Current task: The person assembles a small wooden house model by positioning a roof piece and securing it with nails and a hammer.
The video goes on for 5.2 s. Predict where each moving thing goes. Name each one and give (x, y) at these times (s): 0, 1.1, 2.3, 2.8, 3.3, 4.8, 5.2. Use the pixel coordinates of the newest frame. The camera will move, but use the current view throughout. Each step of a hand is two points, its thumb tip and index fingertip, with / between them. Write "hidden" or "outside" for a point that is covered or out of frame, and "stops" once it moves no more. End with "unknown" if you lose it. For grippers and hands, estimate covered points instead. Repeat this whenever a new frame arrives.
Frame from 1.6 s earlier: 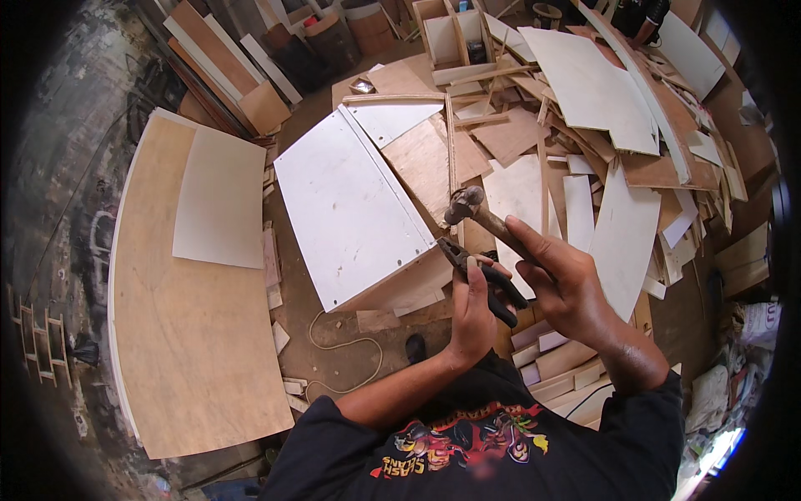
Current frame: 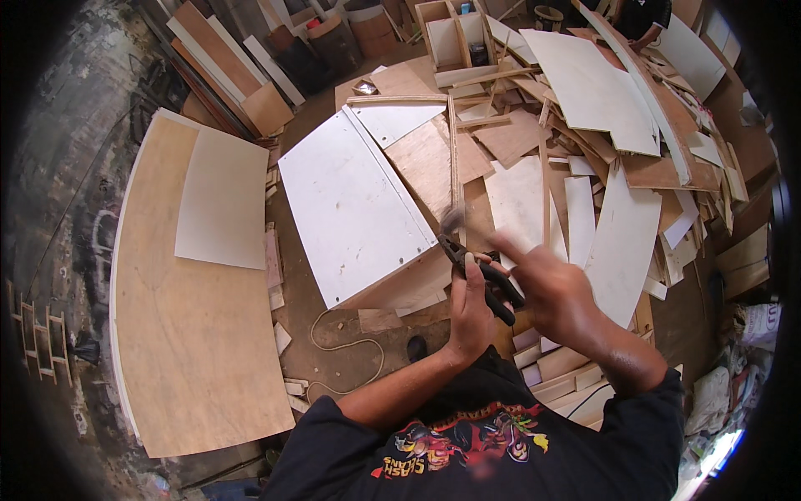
claw hammer with wooden handle: (486, 238) (493, 225) (487, 237) (486, 283) (350, 336) (310, 216) (328, 191)
black-handled pliers: (476, 274) (473, 274) (473, 274) (453, 299) (340, 346) (296, 227) (324, 189)
left hand: (465, 264)/(487, 261) (461, 264)/(483, 263) (462, 263)/(482, 261) (456, 304)/(471, 292) (336, 339)/(351, 325) (304, 217)/(306, 226) (326, 192)/(328, 194)
right hand: (527, 274)/(521, 221) (527, 277)/(514, 225) (517, 285)/(506, 236) (478, 312)/(484, 293) (349, 356)/(357, 336) (303, 233)/(310, 235) (319, 198)/(323, 207)

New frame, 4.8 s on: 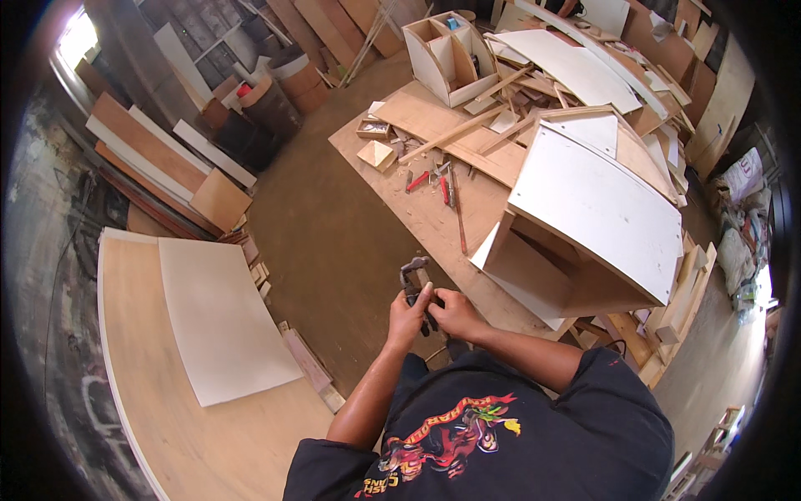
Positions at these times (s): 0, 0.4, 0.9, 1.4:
claw hammer with wooden handle: (424, 281) (418, 246) (430, 214) (437, 189)
black-handled pliers: (416, 302) (406, 247) (405, 209) (398, 189)
left hand: (427, 284)/(424, 295) (414, 249)/(412, 251) (410, 213)/(408, 208) (404, 191)/(401, 181)
right hand: (429, 304)/(430, 303) (414, 258)/(419, 267) (427, 226)/(437, 219) (418, 203)/(426, 193)

